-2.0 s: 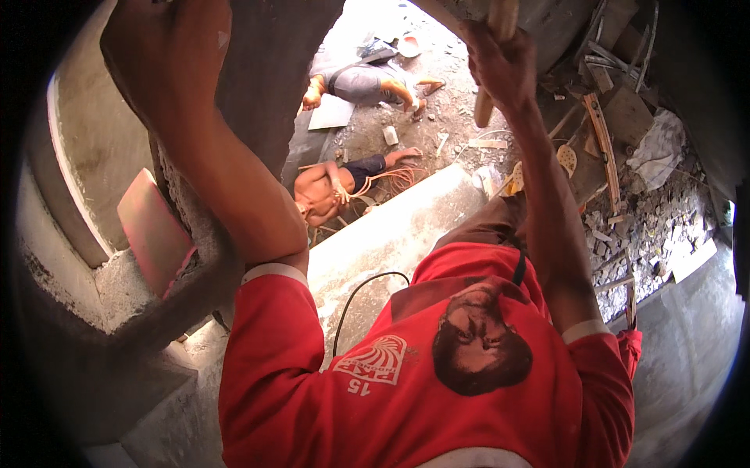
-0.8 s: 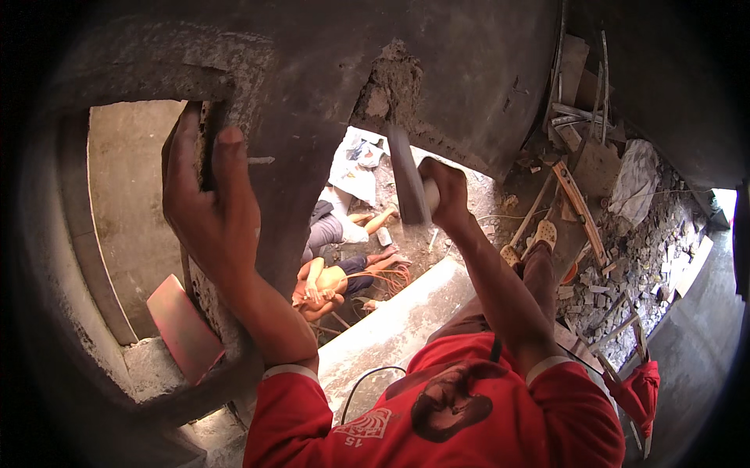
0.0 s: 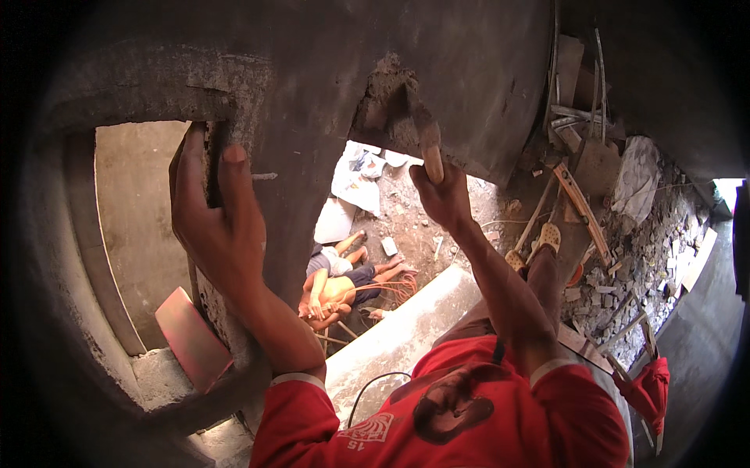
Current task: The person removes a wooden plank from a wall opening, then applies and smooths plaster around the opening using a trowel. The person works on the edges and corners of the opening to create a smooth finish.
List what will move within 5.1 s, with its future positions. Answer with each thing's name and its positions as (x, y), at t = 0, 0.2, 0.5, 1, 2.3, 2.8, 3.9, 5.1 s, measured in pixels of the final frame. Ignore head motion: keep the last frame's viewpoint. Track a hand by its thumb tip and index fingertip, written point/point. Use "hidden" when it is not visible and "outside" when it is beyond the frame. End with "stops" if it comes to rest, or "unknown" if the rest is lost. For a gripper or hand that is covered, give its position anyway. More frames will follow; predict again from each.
wooden-handled hammer: (430, 146) (434, 162) (466, 163) (445, 148) (426, 145) (448, 146) (628, 245) (383, 67)
left hand: (230, 147)/(199, 127) (231, 145)/(200, 124) (237, 144)/(204, 124) (240, 141)/(207, 120) (248, 133)/(213, 109) (246, 139)/(210, 117) (421, 167)/(406, 161) (442, 151)/(408, 138)
right hand: (411, 176)/(413, 158) (409, 170)/(419, 177) (417, 166)/(427, 179) (422, 157)/(428, 174) (410, 161)/(415, 179) (412, 159)/(422, 178) (629, 267)/(636, 260) (415, 57)/(378, 45)

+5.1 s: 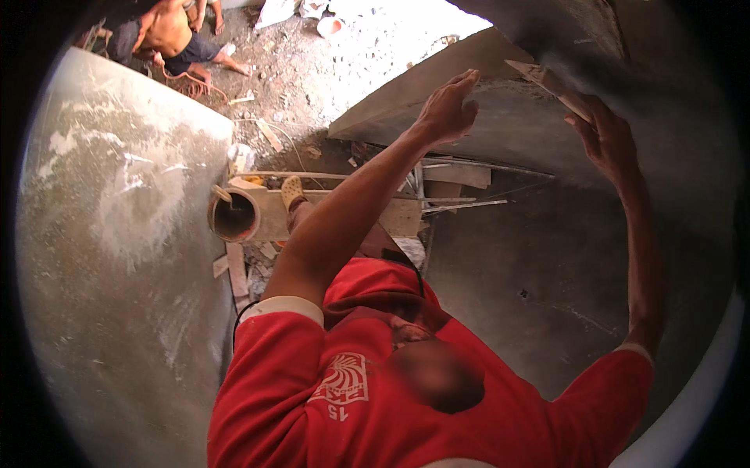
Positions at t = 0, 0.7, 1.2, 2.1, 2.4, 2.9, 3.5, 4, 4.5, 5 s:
wooden-handled hammer: (562, 94) (561, 106) (573, 102) (568, 80) (565, 80) (549, 89) (546, 91) (557, 104) (534, 99) (540, 125)
left hand: (472, 105)/(472, 74) (471, 97)/(480, 69) (478, 91)/(490, 60) (473, 93)/(486, 66) (464, 100)/(476, 72) (463, 97)/(473, 71) (456, 98)/(467, 71) (456, 96)/(467, 71) (455, 100)/(470, 74) (450, 101)/(464, 75)
right hand: (570, 119)/(578, 98) (570, 118)/(575, 105) (581, 115)/(588, 100) (567, 104)/(574, 83) (561, 106)/(571, 87) (553, 110)/(559, 96) (550, 108)/(556, 93) (548, 119)/(554, 104) (549, 115)/(548, 104) (557, 129)/(556, 116)

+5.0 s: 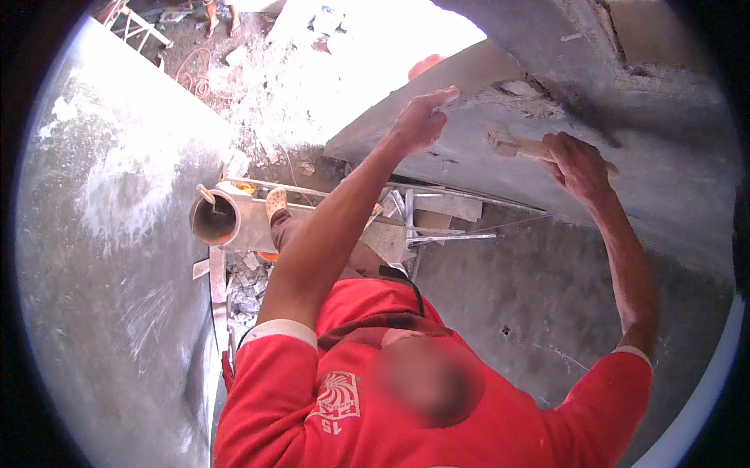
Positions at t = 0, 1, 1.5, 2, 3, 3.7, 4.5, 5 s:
wooden-handled hammer: (530, 147) (539, 108) (520, 110) (522, 110) (524, 147) (521, 136) (500, 144) (500, 144)
left hand: (436, 118)/(454, 92) (438, 125)/(450, 101) (438, 125)/(451, 98) (435, 123)/(449, 95) (417, 131)/(427, 107) (425, 128)/(437, 103) (420, 128)/(432, 104) (419, 132)/(432, 109)
right hand: (548, 153)/(548, 137) (539, 137)/(539, 116) (538, 132)/(540, 114) (542, 133)/(542, 112) (537, 152)/(535, 131) (535, 145)/(540, 127) (526, 152)/(524, 132) (525, 148)/(522, 130)

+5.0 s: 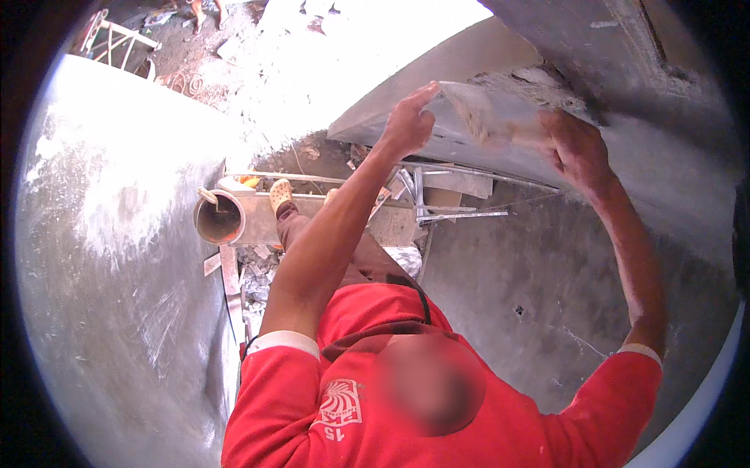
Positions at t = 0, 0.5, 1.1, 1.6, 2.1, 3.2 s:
wooden-handled hammer: (511, 132) (508, 115) (503, 142) (509, 120) (505, 135) (411, 292)
right hand: (539, 137)/(535, 117) (538, 144)/(532, 119) (534, 142)/(530, 121) (540, 142)/(532, 119) (537, 146)/(532, 123) (403, 299)/(415, 284)

